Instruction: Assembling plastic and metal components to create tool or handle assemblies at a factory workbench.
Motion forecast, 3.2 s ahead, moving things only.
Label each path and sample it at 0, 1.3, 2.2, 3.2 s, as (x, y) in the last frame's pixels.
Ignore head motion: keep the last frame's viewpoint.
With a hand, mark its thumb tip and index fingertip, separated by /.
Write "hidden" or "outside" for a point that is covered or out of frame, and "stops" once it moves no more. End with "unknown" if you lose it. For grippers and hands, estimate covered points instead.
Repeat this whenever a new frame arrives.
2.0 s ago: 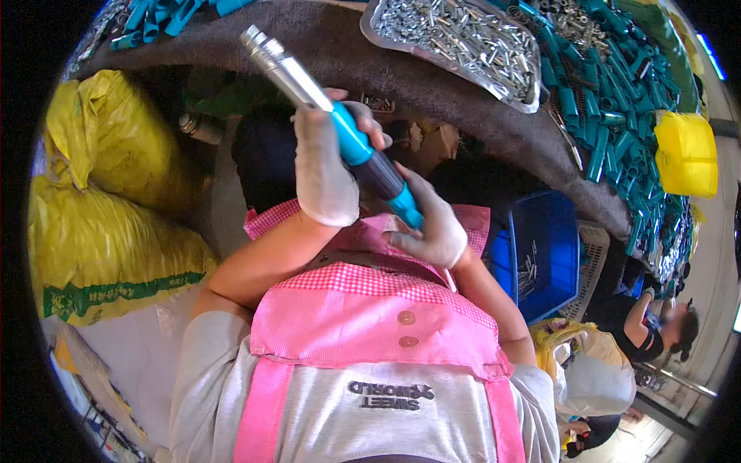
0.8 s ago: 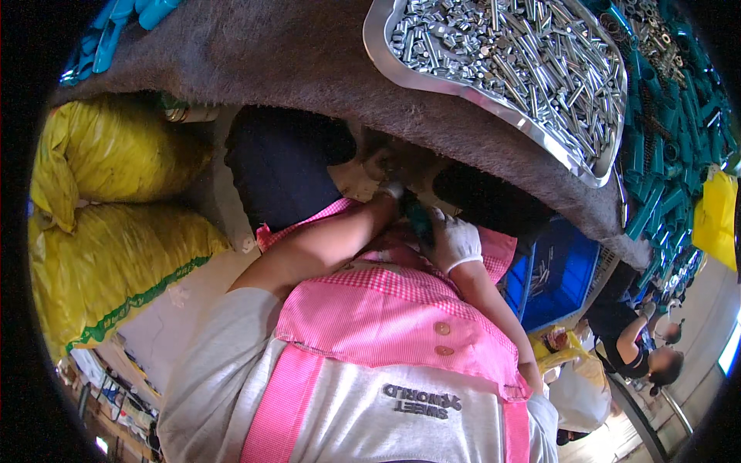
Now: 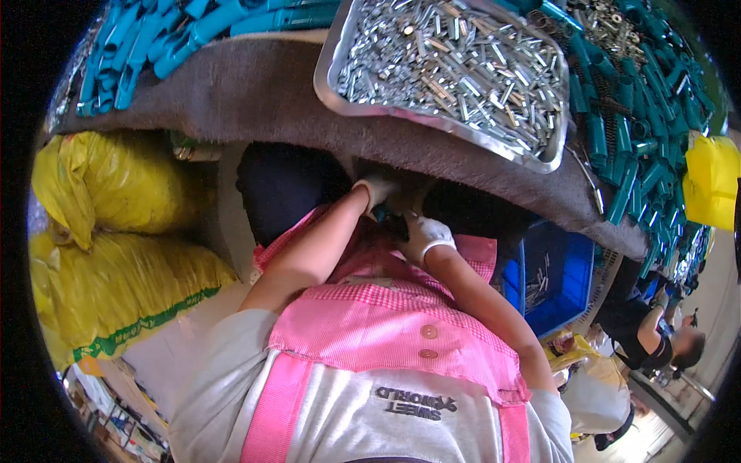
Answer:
assembled teal tool with black grip and steel tip: (388, 216) (496, 411) (344, 355) (332, 334)
right hand: (397, 240)/(407, 215) (489, 444)/(505, 430) (334, 348)/(337, 343) (317, 331)/(318, 324)

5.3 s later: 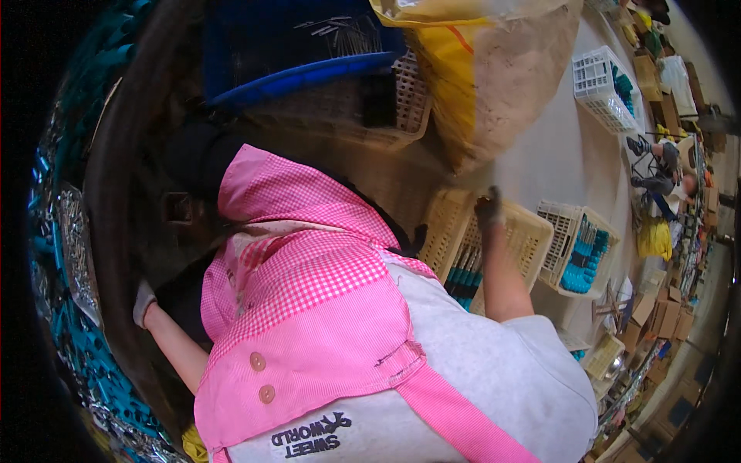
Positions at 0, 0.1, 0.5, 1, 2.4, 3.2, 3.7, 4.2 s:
beige plastic crate: (480, 249) (485, 252) (480, 225) (443, 158) hidden hidden hidden hidden
steel sleeve tube: hidden hidden hidden hidden (61, 141) (127, 347) (109, 317) (124, 286)
slotted steel tube: hidden hidden hidden hidden hidden hidden (104, 307) (92, 264)
left hand: (121, 284)/(126, 270) (119, 278)/(124, 264) (132, 283)/(133, 278) (140, 276)/(123, 269) (63, 239)/(67, 218) (128, 360)/(123, 356) (112, 332)/(106, 321) (102, 278)/(99, 254)
right hand: (474, 215)/(477, 200) (495, 202)/(487, 191) (465, 148)/(461, 149) (435, 128)/(438, 128) (64, 140)/(63, 129) (74, 322)/(71, 325) (114, 308)/(96, 309) (71, 235)/(78, 217)

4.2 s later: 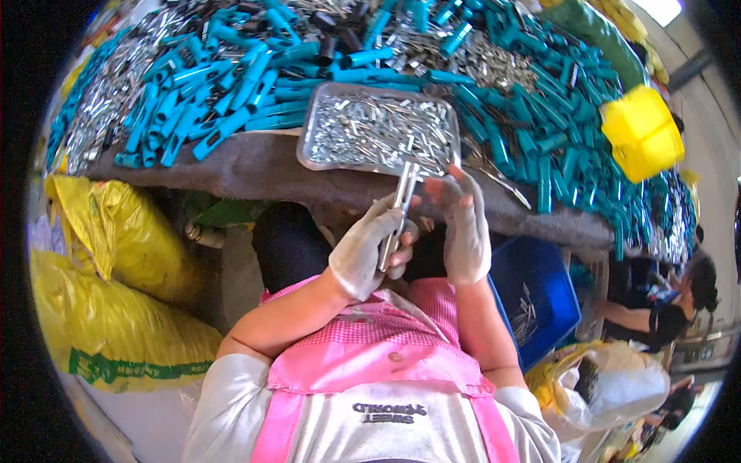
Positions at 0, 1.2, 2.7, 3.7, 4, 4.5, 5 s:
steel sleeve tube: (389, 243) (390, 265) (384, 273) (386, 283) (384, 282) (360, 269) (328, 251)
slotted steel tube: (406, 189) (413, 242) (421, 267) (422, 275) (419, 267) (395, 242) (352, 215)
thin steel rod: hidden hidden (460, 264) (441, 270) (430, 257) (409, 231) (363, 200)
left hand: (397, 210)/(415, 201) (399, 246)/(403, 244) (404, 270)/(417, 266) (403, 279)/(417, 272) (401, 269)/(413, 269) (375, 252)/(386, 243) (334, 233)/(344, 221)
right hand: (469, 201)/(452, 171) (501, 326)/(502, 325) (469, 269)/(464, 259) (447, 266)/(435, 260) (437, 259)/(422, 254) (461, 191)/(452, 184) (468, 83)/(471, 85)

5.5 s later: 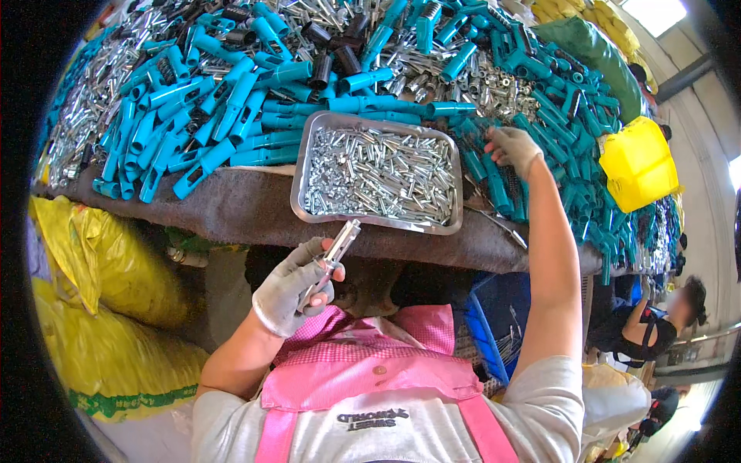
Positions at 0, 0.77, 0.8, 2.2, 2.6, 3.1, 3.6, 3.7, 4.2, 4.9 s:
steel sleeve tube: (316, 281) (346, 185) (350, 186) (382, 276) (377, 266) (372, 278) (355, 300) (358, 303) (343, 315) (339, 299)
slotted steel tube: (343, 241) (377, 178) (379, 180) (408, 263) (404, 242) hidden hidden hidden (403, 288) (378, 246)
teal slotted plastic housing: hidden hidden hidden hidden (487, 165) (436, 245) (411, 281) (410, 283) (384, 296) (371, 257)
left hand: (322, 265)/(330, 246) (360, 190)/(368, 173) (362, 191)/(370, 173) (395, 272)/(390, 260) (385, 252)/(385, 250) (391, 272)/(394, 258) (381, 277)/(388, 278) (381, 275)/(389, 280) (381, 277)/(390, 283) (352, 257)/(370, 266)
right hand: (490, 127)/(485, 135) (492, 143)/(485, 146) (493, 146)/(485, 149) (421, 257)/(405, 242) (487, 181)/(504, 167) (452, 242)/(430, 230) (444, 242)/(428, 259) (443, 246)/(425, 264) (413, 248)/(394, 261) (447, 174)/(451, 166)

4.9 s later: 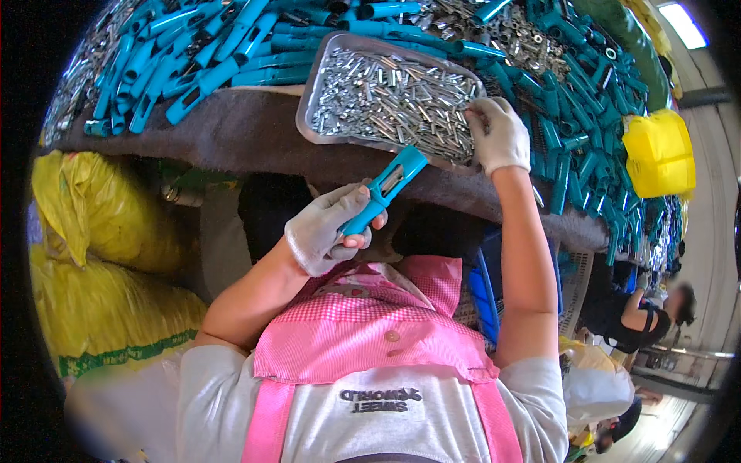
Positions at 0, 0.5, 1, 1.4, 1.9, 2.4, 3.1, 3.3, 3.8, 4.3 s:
steel sleeve tube: (343, 235) hidden hidden hidden hidden (309, 256) (304, 249) (302, 247) (299, 242) (308, 251)
slotted steel tube: (393, 178) (398, 189) (404, 199) (408, 207) hidden hidden (324, 166) (318, 159) (304, 144) (337, 144)
teal slotted plastic housing: (383, 190) (390, 197) (390, 192) (399, 208) (360, 187) (314, 173) (331, 161) (314, 166) (300, 160) (335, 159)
small steel pin: (467, 110) (396, 200) (393, 204) hidden hidden hidden hidden hidden hidden hidden
left hand: (363, 188)/(380, 201) (378, 204)/(392, 201) (381, 209)/(389, 197) (385, 223)/(395, 206) (359, 232)/(348, 182) (296, 170)/(326, 178) (329, 185)/(337, 167) (312, 176)/(326, 169) (278, 154)/(318, 144) (321, 152)/(366, 151)
right hand: (473, 114)/(477, 107) (411, 210)/(408, 200) (406, 219)/(404, 204) (405, 218)/(404, 195) (372, 191)/(364, 182) (369, 94)/(370, 85) (340, 179)/(350, 176) (355, 93)/(359, 78) (380, 86)/(386, 77) (360, 166)/(362, 161)

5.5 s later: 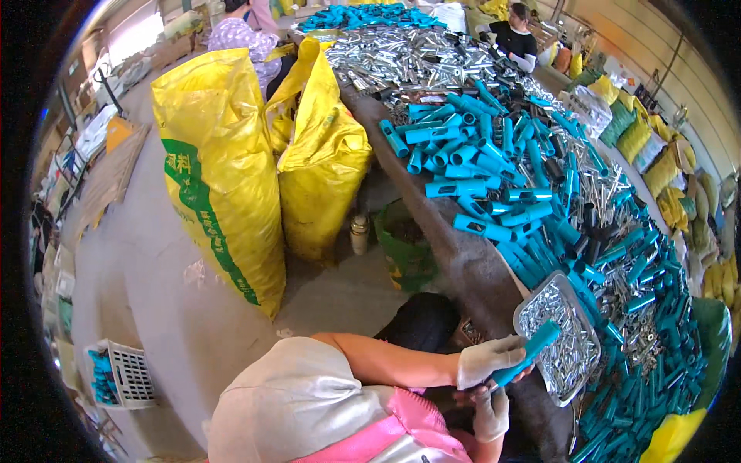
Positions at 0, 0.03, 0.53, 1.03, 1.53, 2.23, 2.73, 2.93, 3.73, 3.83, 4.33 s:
steel sleeve tube: (478, 391) (479, 391) (495, 390) (467, 397) (455, 390) hidden hidden hidden hidden hidden hidden
teal slotted plastic housing: (524, 354) (527, 353) (519, 340) (515, 366) (503, 369) (521, 397) (516, 406) (516, 403) (507, 377) (506, 373) (503, 369)
black grip sleeve: hidden hidden hidden hidden (600, 376) (559, 410) (548, 429) (544, 424) (523, 377) (522, 372) (515, 367)
left hand: (525, 350)/(535, 355) (526, 350)/(536, 354) (518, 331)/(527, 346) (519, 357)/(518, 375) (502, 368)/(504, 374) (504, 402)/(517, 385) (501, 408)/(514, 393) (500, 407)/(514, 392) (516, 398)/(521, 371) (515, 393)/(517, 365) (508, 386)/(519, 361)
right hand: (488, 388)/(489, 374) (486, 387)/(485, 378) (519, 395)/(515, 390) (579, 399)/(589, 393) (595, 383)/(603, 377) (560, 416)/(572, 398) (534, 429)/(557, 417) (542, 424)/(548, 415) (606, 395)/(615, 386) (608, 393)/(616, 385) (614, 380)/(621, 373)

